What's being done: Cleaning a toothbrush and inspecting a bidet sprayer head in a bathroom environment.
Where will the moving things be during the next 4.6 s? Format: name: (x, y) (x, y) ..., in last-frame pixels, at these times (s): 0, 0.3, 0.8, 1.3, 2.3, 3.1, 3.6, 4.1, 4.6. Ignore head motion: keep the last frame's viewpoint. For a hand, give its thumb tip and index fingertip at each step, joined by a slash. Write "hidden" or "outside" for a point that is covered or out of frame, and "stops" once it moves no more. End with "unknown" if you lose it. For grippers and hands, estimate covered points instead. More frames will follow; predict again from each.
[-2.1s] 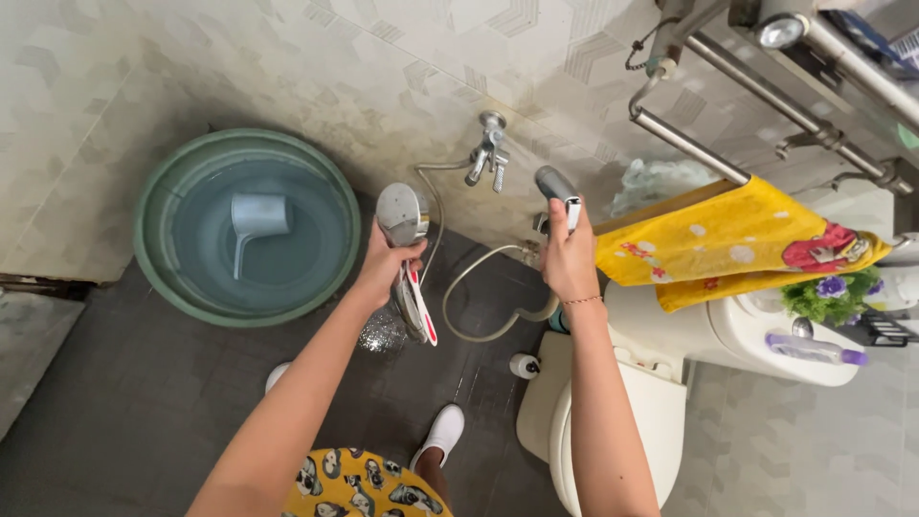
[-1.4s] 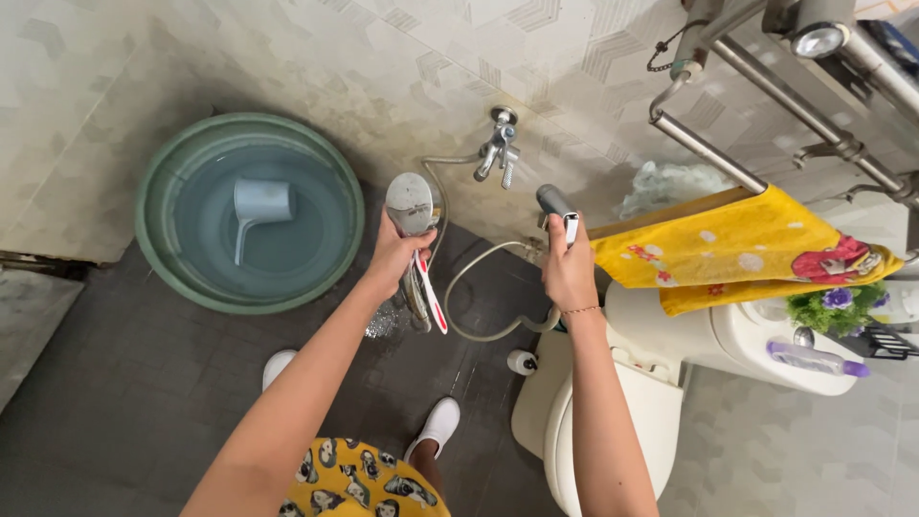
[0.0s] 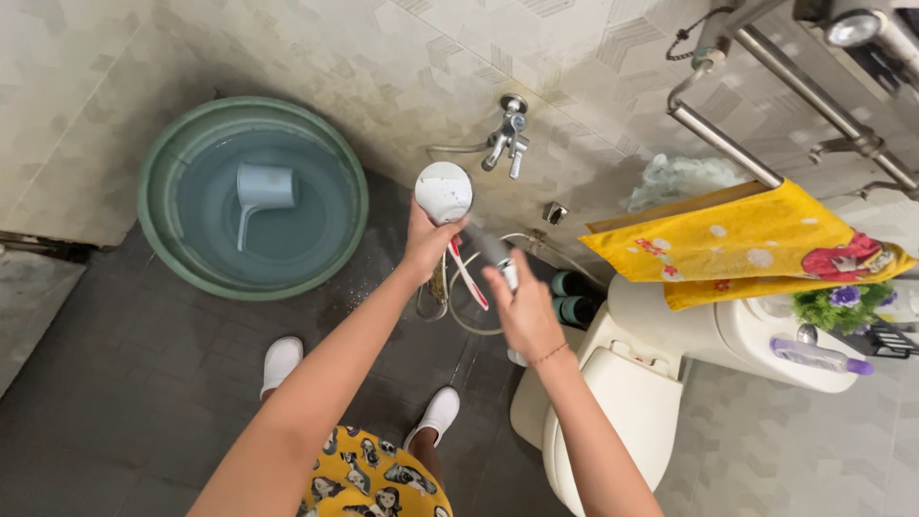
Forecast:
round chrome shower head: (444, 192) (472, 205) (495, 238) (488, 215) (493, 234) (486, 236) (497, 231) (467, 227) (461, 299)
red and white toothbrush: (468, 276) (483, 292) (480, 310) (493, 268) (497, 307) (475, 306) (472, 331) (480, 322) (436, 383)
chrome bidet sprayer: (494, 254) (501, 280) (532, 282) (519, 306) (533, 291) (525, 291) (519, 285) (518, 296) (482, 298)
left hand: (466, 219)/(439, 190) (493, 236)/(470, 200) (501, 267)/(475, 215) (502, 245)/(480, 205) (511, 258)/(475, 219) (496, 266)/(476, 212) (487, 250)/(491, 259) (479, 259)/(472, 252) (458, 351)/(480, 312)
right hand: (490, 272)/(515, 252) (499, 293)/(525, 271) (526, 294)/(551, 277) (520, 321)/(541, 301) (529, 305)/(541, 292) (525, 307)/(546, 287) (524, 300)/(545, 278) (493, 320)/(517, 302) (460, 338)/(489, 301)

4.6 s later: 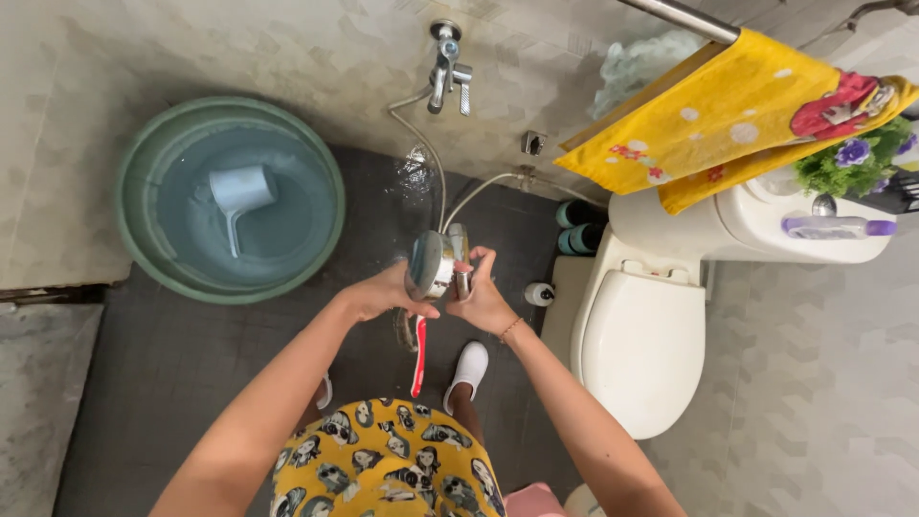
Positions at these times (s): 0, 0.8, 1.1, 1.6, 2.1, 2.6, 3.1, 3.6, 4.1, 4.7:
round chrome shower head: (429, 266) (423, 312) (428, 318) (421, 334) (416, 321) (398, 309) (391, 290) (398, 290) (382, 298) (397, 286)
red and white toothbrush: (419, 356) (421, 358) (416, 368) (378, 362) (387, 357) (407, 353) (404, 369) (394, 361) (363, 368) (370, 361)
chrome bidet sprayer: (459, 258) (440, 278) (451, 283) (440, 294) (432, 287) (433, 291) (439, 295) (447, 294) (429, 302) (440, 293)
left hand: (435, 320)/(453, 274) (434, 342)/(439, 299) (433, 337)/(439, 297) (397, 324)/(416, 294) (391, 329)/(399, 287) (402, 330)/(402, 271) (404, 337)/(421, 283) (413, 339)/(420, 298) (391, 345)/(400, 308) (403, 334)/(409, 302)
right hand: (444, 304)/(467, 260) (425, 345)/(441, 276) (447, 350)/(433, 281) (486, 258)/(466, 247) (440, 255)/(435, 251) (440, 270)/(457, 246) (452, 267)/(472, 244) (459, 254)/(468, 242) (469, 240)/(463, 231) (456, 216)/(448, 217)

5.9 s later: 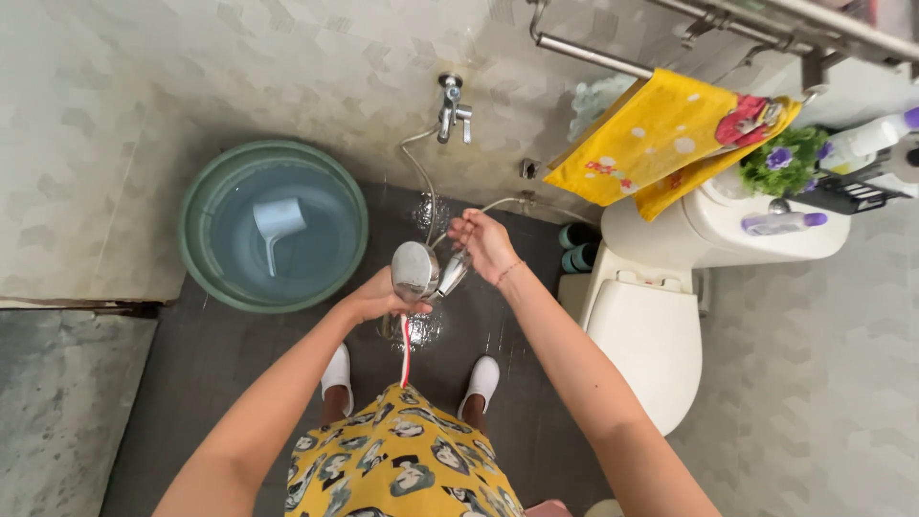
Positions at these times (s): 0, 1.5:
round chrome shower head: (414, 270) (458, 195)
red and white toothbrush: (405, 349) (455, 273)
chrome bidet sprayer: (454, 273) (474, 264)
left hand: (428, 313)/(423, 297) (462, 226)/(441, 182)
right hand: (471, 210)/(467, 219) (468, 289)/(467, 260)

